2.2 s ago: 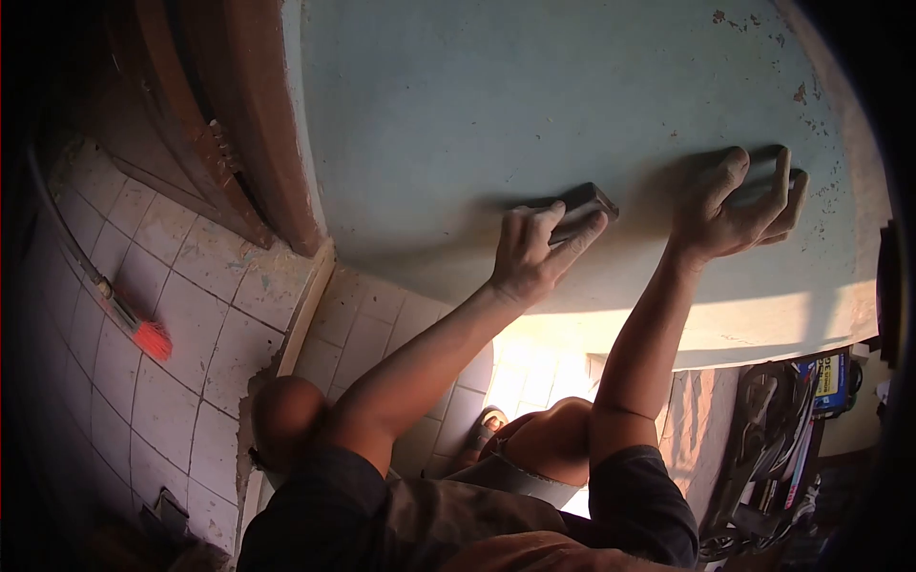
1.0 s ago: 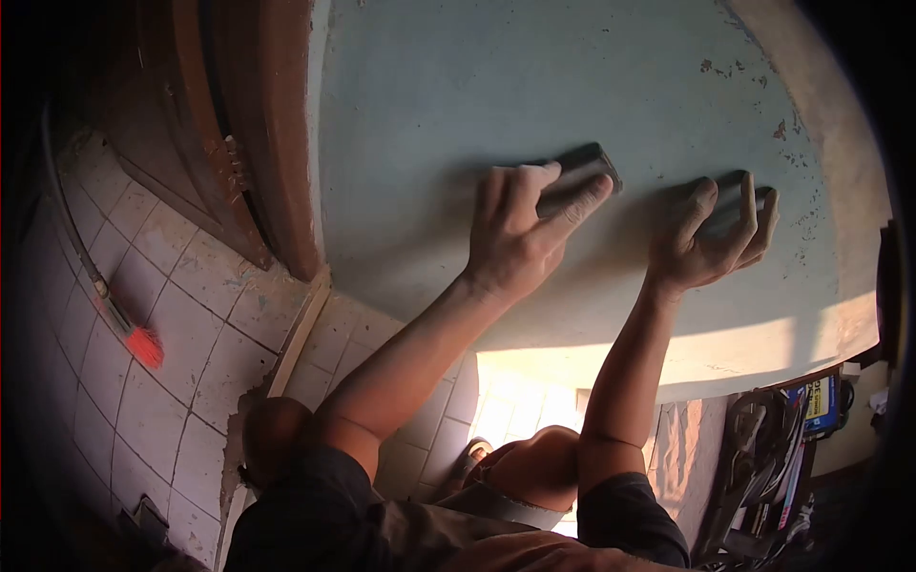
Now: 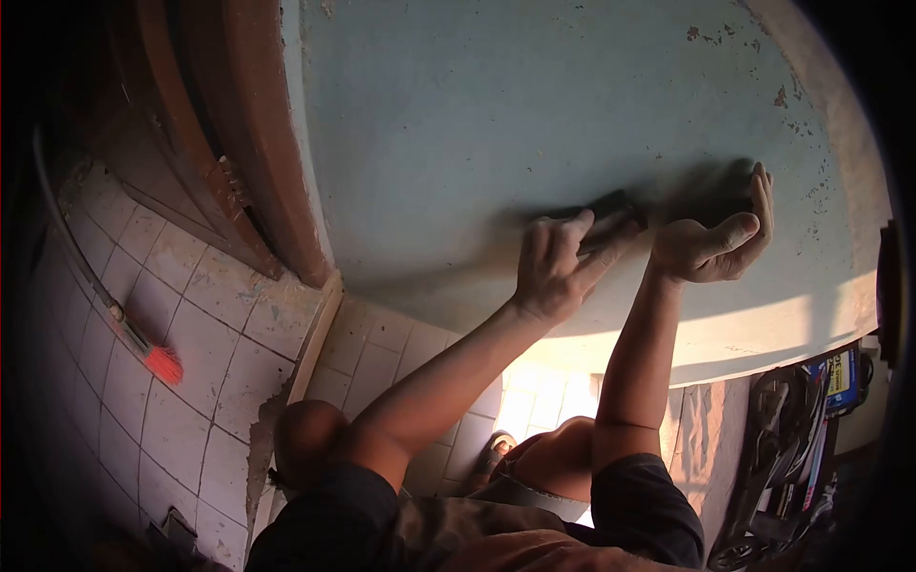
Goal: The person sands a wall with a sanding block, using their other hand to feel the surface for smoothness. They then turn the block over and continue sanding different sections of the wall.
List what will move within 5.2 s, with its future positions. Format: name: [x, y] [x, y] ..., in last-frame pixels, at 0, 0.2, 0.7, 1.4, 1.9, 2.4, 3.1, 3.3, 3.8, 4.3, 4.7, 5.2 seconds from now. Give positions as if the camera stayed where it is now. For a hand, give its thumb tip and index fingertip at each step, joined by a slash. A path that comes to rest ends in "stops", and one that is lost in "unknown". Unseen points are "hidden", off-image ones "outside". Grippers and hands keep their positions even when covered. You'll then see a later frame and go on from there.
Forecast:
dark gray sanding block: [608, 226] [460, 80] [430, 112] [507, 124] [370, 87] [591, 221] hidden hidden outside outside outside hidden
left hand: [589, 242]/[627, 230] [490, 99]/[473, 48] [517, 161]/[520, 125] [516, 148]/[538, 111] [509, 145]/[518, 104] [596, 203]/[594, 144] [284, 30]/[292, 40] [227, 55]/[219, 48] [229, 74]/[225, 61] [398, 193]/[351, 145] [400, 197]/[359, 148] [398, 196]/[361, 148]
right hand: [758, 226]/[754, 178] [761, 244]/[754, 188] [761, 251]/[750, 185] [758, 252]/[744, 187] [752, 238]/[734, 180] [781, 225]/[748, 157] unknown

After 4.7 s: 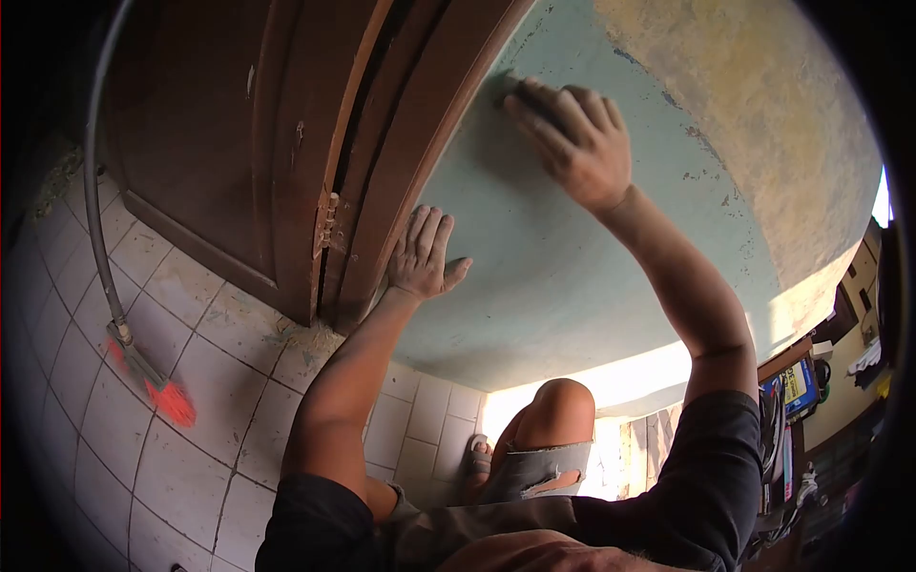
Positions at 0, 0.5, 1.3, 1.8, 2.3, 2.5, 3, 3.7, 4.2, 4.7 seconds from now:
dark gray sanding block: [535, 104] [599, 21] [597, 63] [503, 157] [512, 196] [650, 65] [580, 160] [713, 87] [673, 133] [567, 187]
left hand: [467, 260]/[448, 216] [465, 259]/[448, 217] [465, 259]/[446, 209] [465, 257]/[442, 207] [462, 258]/[449, 208] [466, 259]/[446, 209] [494, 244]/[470, 179] [497, 255]/[474, 176] [490, 270]/[470, 183] [496, 275]/[472, 189]
right hand: [540, 124]/[515, 100] [578, 20]/outside [587, 66]/[584, 40] [505, 170]/[487, 152] [528, 195]/[508, 180] [645, 61]/[652, 49] [571, 169]/[583, 139] [692, 81]/[722, 70] [654, 126]/[688, 113] [562, 190]/[571, 163]

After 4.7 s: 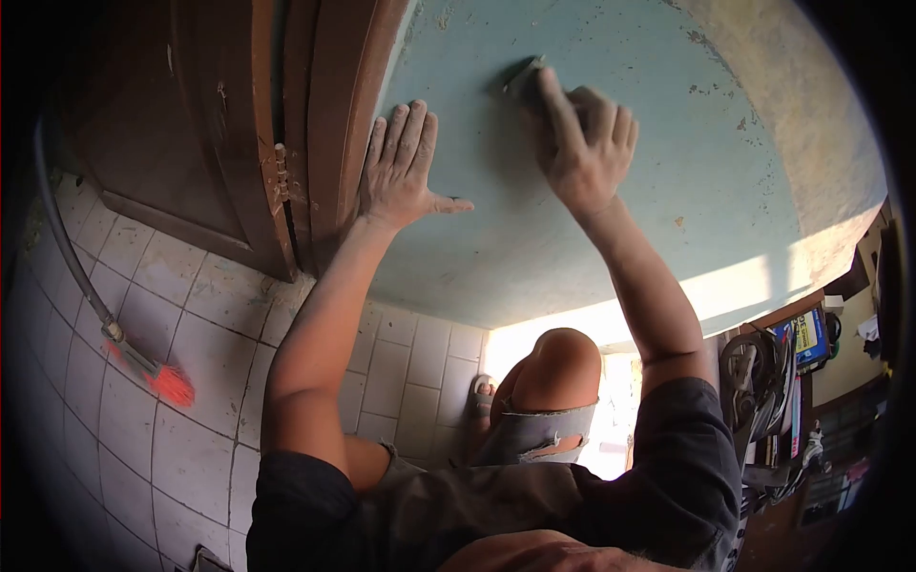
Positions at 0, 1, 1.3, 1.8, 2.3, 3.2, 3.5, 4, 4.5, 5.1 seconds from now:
dark gray sanding block: [544, 100] [510, 213] [588, 85] [504, 219] [533, 216] [607, 159] [533, 237] [552, 212] [620, 160] [645, 160]
right hand: [540, 105]/[545, 72] [520, 218]/[492, 202] [570, 88]/[584, 60] [515, 223]/[485, 220] [539, 220]/[526, 203] [594, 161]/[609, 139] [541, 234]/[533, 218] [556, 219]/[548, 197] [612, 170]/[625, 147] [632, 164]/[663, 149]

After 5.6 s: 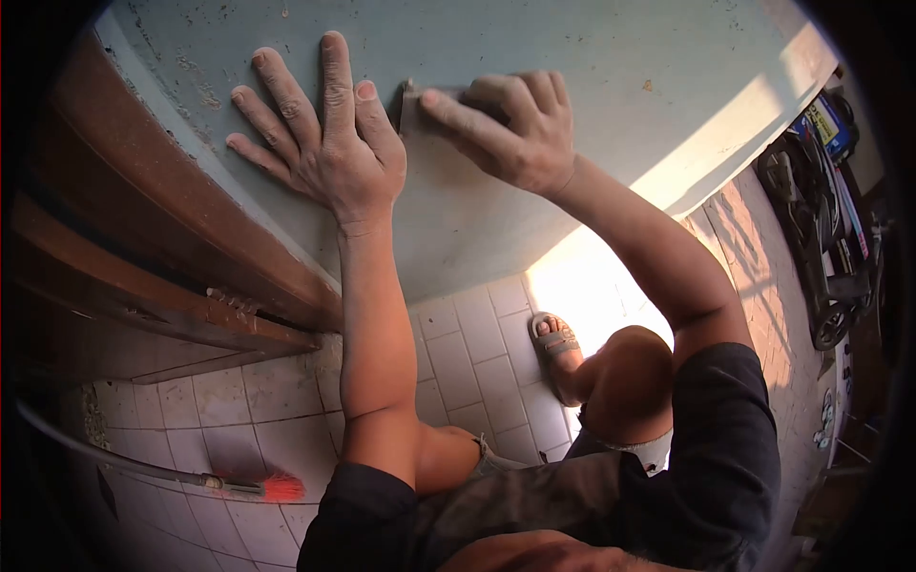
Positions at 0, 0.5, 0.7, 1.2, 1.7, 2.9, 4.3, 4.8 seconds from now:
dark gray sanding block: [447, 114] [446, 154] [700, 28] [738, 70] [684, 50] [772, 49] [690, 68] [709, 60]
left hand: [376, 79]/[338, 34] [363, 96]/[331, 48] [368, 92]/[321, 46] [513, 76]/[468, 19] [597, 62]/outside outside [723, 63]/outside [708, 62]/outside
right hand: [456, 121]/[429, 104] [463, 159]/[428, 151] [668, 4]/outside [725, 56]/[749, 57] [664, 64]/[700, 46] [760, 44]/[771, 45] [701, 63]/[664, 42] [728, 75]/[706, 32]

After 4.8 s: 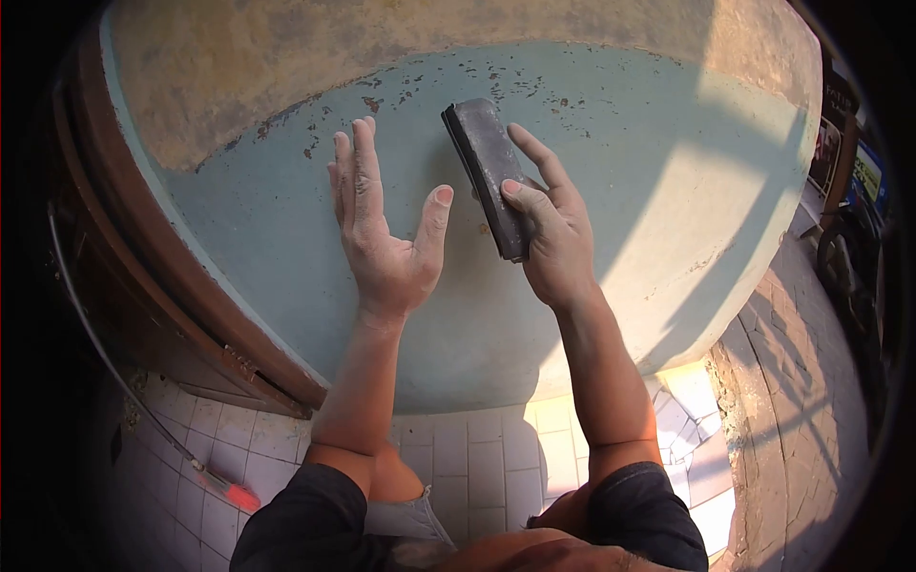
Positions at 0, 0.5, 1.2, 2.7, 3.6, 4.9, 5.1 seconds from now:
dark gray sanding block: [490, 177] [547, 157] [606, 156] [525, 167] [467, 48] [370, 75] [485, 65]
left hand: [445, 192]/[358, 123] [518, 177]/[531, 113] [369, 136]/[350, 71] [484, 109]/[495, 90] [265, 89]/[247, 54] [274, 126]/[260, 77] [279, 120]/[263, 71]
right hand: [504, 185]/[501, 141] [571, 165]/[562, 120] [593, 173]/[619, 130] [565, 159]/[529, 134] [456, 89]/[459, 15] [402, 77]/[348, 59] [504, 80]/[454, 44]

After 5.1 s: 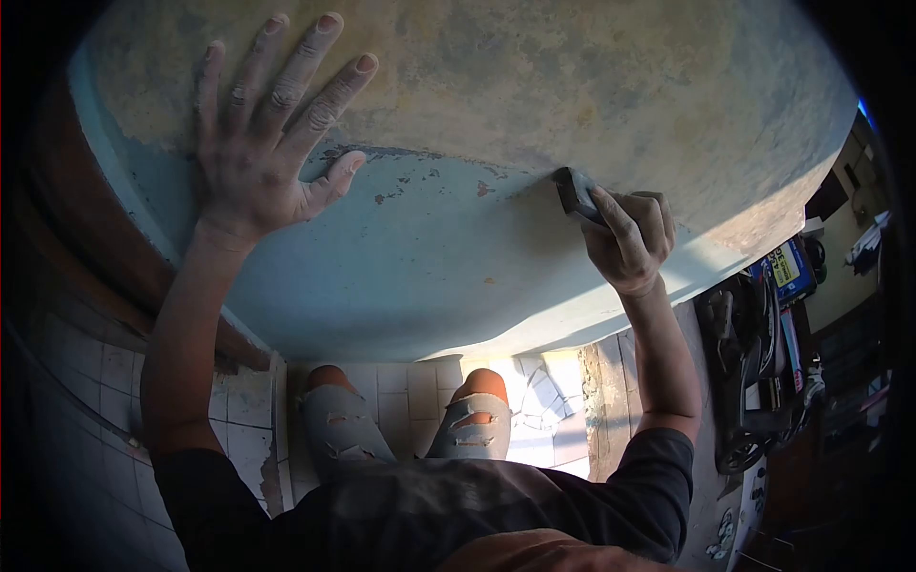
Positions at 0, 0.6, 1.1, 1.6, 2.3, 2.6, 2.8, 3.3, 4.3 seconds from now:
dark gray sanding block: [590, 204] [546, 179] [493, 168] [511, 177] [609, 215] [559, 198] [590, 210] [550, 195] [530, 176]
left hand: [357, 143]/[368, 62] [402, 176]/[421, 79] unknown
right hand: [586, 208]/[589, 183] [546, 200]/[524, 169] [507, 200]/[457, 166] [536, 210]/[498, 177] [602, 219]/[604, 208] [566, 214]/[543, 192] [584, 221]/[575, 203] [547, 212]/[530, 185] [533, 202]/[506, 170]

